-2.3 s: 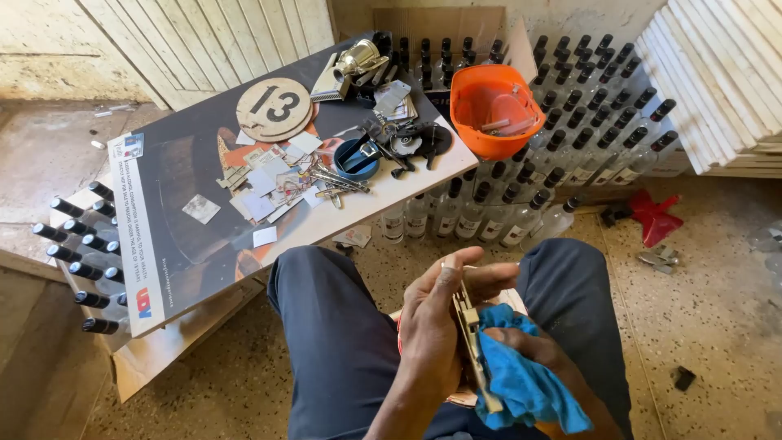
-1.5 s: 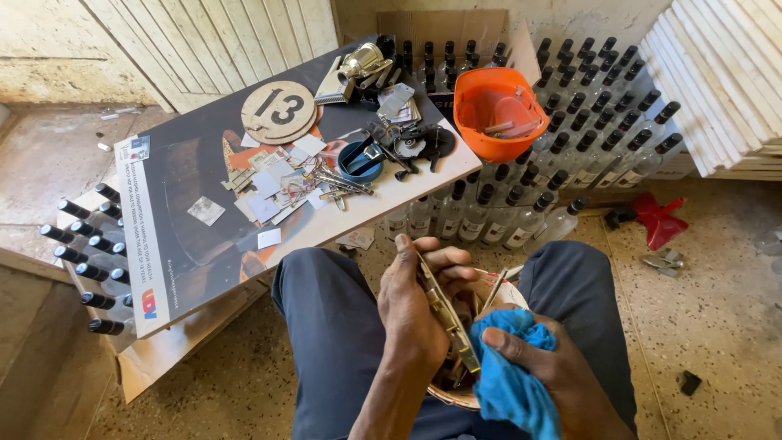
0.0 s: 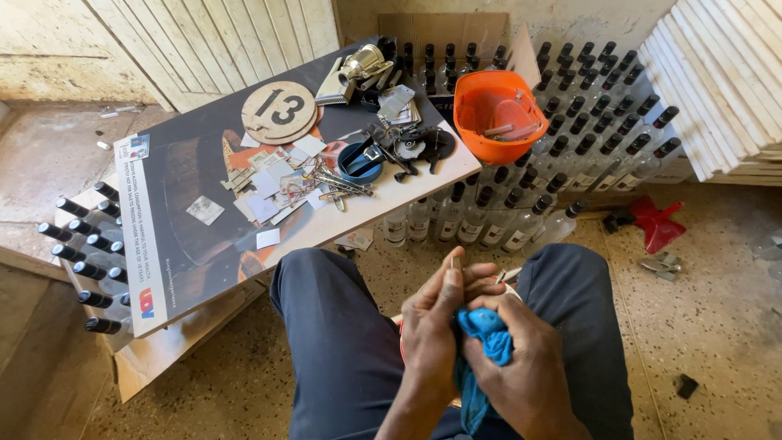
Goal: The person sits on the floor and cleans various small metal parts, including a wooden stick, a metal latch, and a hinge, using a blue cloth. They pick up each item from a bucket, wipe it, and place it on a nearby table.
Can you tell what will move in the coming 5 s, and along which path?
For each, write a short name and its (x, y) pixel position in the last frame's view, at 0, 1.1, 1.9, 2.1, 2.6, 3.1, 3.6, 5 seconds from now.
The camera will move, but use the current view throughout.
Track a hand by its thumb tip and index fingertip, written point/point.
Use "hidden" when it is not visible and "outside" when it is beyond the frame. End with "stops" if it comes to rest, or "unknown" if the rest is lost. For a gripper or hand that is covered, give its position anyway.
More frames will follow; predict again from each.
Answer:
blue cloth: (481, 354) (495, 346) (576, 314) (595, 312) (580, 312) (579, 323) (549, 359) (507, 363)
flat brass latch strip: hidden (434, 312) (341, 232) (332, 195) (340, 181) stops
long thin rod with black tip: (480, 295) (480, 295) (480, 295) (480, 295) (480, 295) (480, 319) (465, 248) (465, 239)
left hand: (453, 272)/(462, 245) (428, 273)/(446, 268) (332, 230)/(333, 225) (323, 197)/(317, 201) (457, 214)/(464, 230) (473, 309)/(479, 330) (451, 208)/(457, 230) (455, 231)/(484, 232)
right hand: (467, 331)/(470, 309) (475, 316)/(473, 312) (566, 279)/(577, 272) (584, 277)/(595, 272) (575, 286)/(581, 285) (571, 297)/(573, 301) (534, 325)/(523, 313) (494, 328)/(474, 330)

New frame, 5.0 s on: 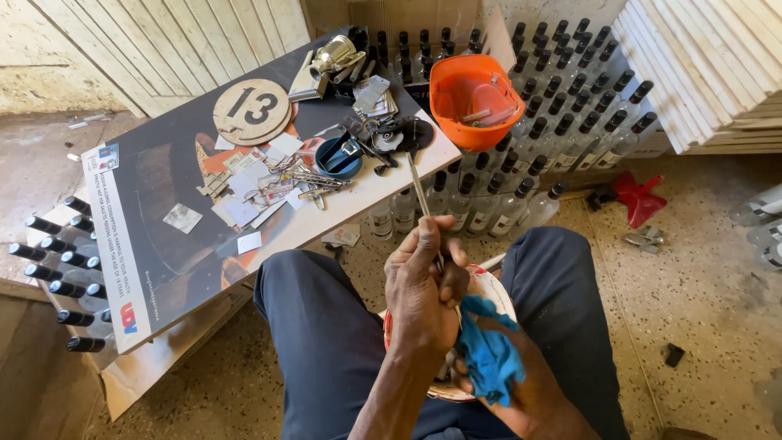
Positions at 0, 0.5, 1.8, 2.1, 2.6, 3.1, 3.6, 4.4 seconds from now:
blue cloth: (489, 351) (471, 358) (499, 288) (506, 286) (562, 245) (640, 200) (597, 259) (592, 261)
long thin rod with black tip: (430, 232) (409, 242) (508, 247) (530, 244) (540, 265) (505, 283) (302, 208) (305, 190)
left hand: (425, 223)/(454, 222) (400, 221)/(417, 211) (501, 340)/(490, 347) (480, 326)/(475, 306) (497, 345)/(489, 343) (427, 341)/(443, 344) (324, 221)/(335, 230) (330, 205)/(335, 199)
right hand: (474, 317)/(456, 320) (448, 337)/(450, 304) (472, 291)/(479, 290) (479, 287)/(486, 294) (534, 239)/(545, 237) (623, 185)/(629, 184) (582, 245)/(586, 250) (582, 248)/(584, 250)

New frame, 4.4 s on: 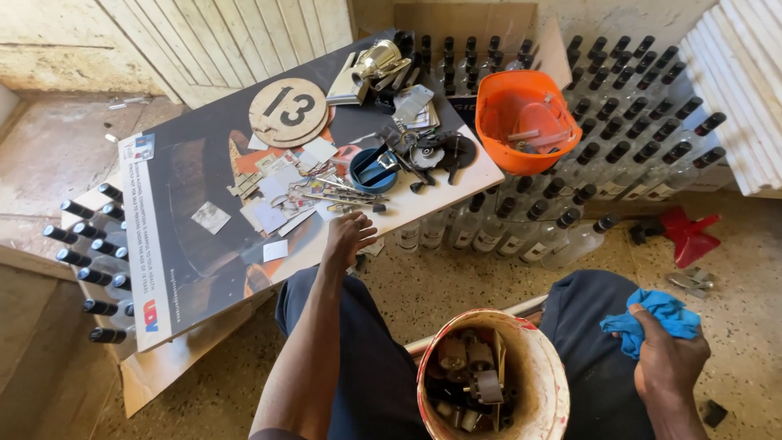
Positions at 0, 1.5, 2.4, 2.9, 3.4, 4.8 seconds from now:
bunch of brown caster wheels: (468, 363) hidden hidden (489, 396) (495, 414) (504, 398)
left hand: (360, 221)/(365, 214) (469, 399)/(481, 381) (475, 372)/(479, 367) (491, 379)/(488, 348) (506, 377)/(502, 341) (491, 383)/(476, 390)
right hand: (637, 303)/(640, 306) (633, 310)/(635, 321) stops

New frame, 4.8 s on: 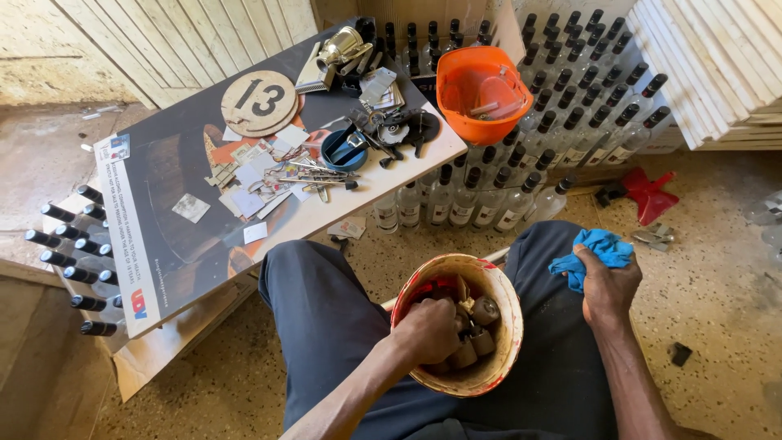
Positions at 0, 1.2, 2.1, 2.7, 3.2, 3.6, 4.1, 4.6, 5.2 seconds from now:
blue cloth: (591, 254) (590, 253) (591, 251) (506, 276) (500, 284) (501, 288) (518, 296) (520, 307) (512, 311)
bunch of brown caster wheels: (470, 332) (464, 344) (464, 337) (464, 337) (464, 337) (464, 337) (464, 337) (469, 350) (460, 340)
left hand: (458, 322)/(447, 331) (461, 296)/(479, 292) (436, 345)/(430, 342) (442, 320)/(435, 329) (419, 320)/(416, 328) (430, 312)/(427, 315) (429, 319)/(419, 333) (433, 332)/(419, 344) (425, 318)/(414, 340)
right hand: (577, 244)/(578, 252) (580, 245)/(590, 245) (577, 241)/(577, 250) (482, 273)/(497, 263) (489, 285)/(502, 279) (488, 286)/(503, 280) (505, 291)/(515, 276) (506, 308)/(518, 290) (500, 312)/(510, 295)

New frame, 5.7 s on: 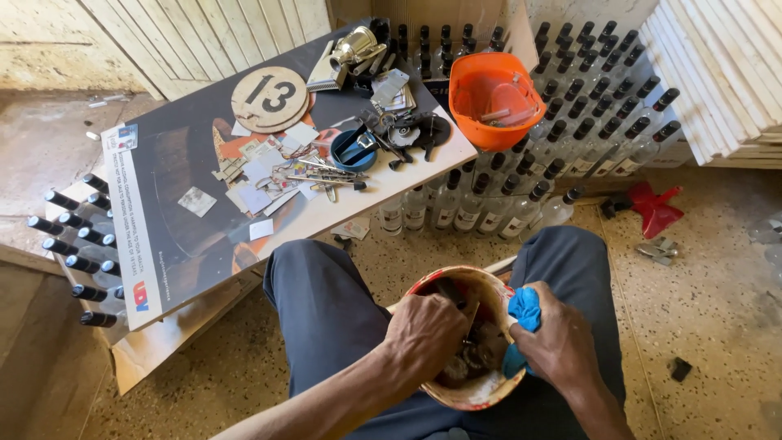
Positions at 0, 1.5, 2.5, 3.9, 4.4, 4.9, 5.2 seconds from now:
blue cloth: (522, 321) (551, 333) (560, 328) (517, 360) (525, 326) (511, 316) (506, 330)
black boxy plastic housing: (447, 293) (495, 273) (492, 295) hidden hidden hidden (435, 298)
small black buckle latch: hidden hidden (454, 358) (467, 304) (461, 313) (467, 305) (470, 309)
left hand: (440, 316)/(480, 290) (458, 274)/(450, 249) (453, 310)/(473, 316) (438, 294)/(453, 277) (451, 294)/(467, 303) (463, 293)/(474, 281) (484, 306)/(491, 292)
right hand: (509, 322)/(522, 302) (517, 324)/(530, 298) (536, 303)/(537, 301) (496, 319)/(493, 318) (500, 313)/(500, 293) (556, 282)/(509, 260) (493, 306)/(492, 275)

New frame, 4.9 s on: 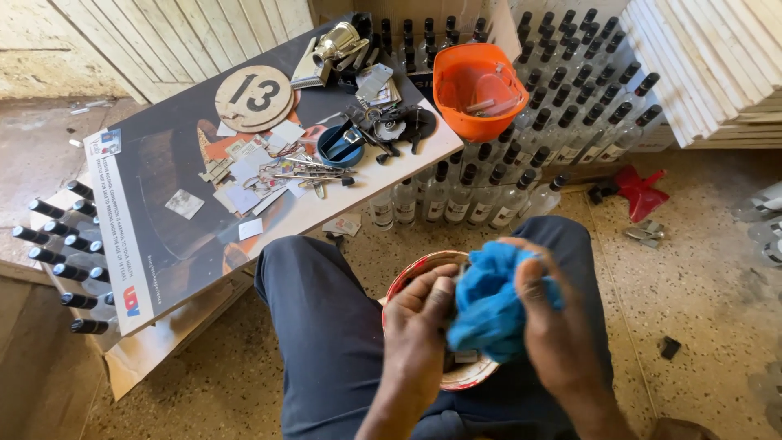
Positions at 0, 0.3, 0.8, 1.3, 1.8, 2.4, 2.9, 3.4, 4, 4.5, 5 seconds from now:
blue cloth: (495, 299) (490, 313) (518, 277) (515, 299) (540, 300) (513, 325) (503, 326) (496, 329) (484, 312) (540, 287) (504, 317)
small black buckle latch: (452, 291) (456, 295) (462, 302) (465, 300) (458, 290) (470, 309) (477, 325) hidden hidden (478, 299) (460, 327)
left hand: (449, 280)/(459, 267) (467, 291)/(476, 277) (472, 304)/(473, 287) (468, 305)/(472, 291) (440, 282)/(456, 276) (468, 298)/(464, 263) (468, 305)/(469, 292) (468, 295)/(435, 325) (449, 282)/(453, 299) (456, 297)/(470, 301) (465, 294)/(471, 320)
right hand: (535, 264)/(493, 245) (477, 290)/(475, 260) (516, 246)/(503, 238) (504, 265)/(490, 289) (540, 276)/(523, 266) (491, 291)/(483, 301) (489, 295)/(488, 287) (461, 316)/(463, 313) (479, 295)/(473, 265) (542, 259)/(527, 258) (474, 311)/(489, 266)

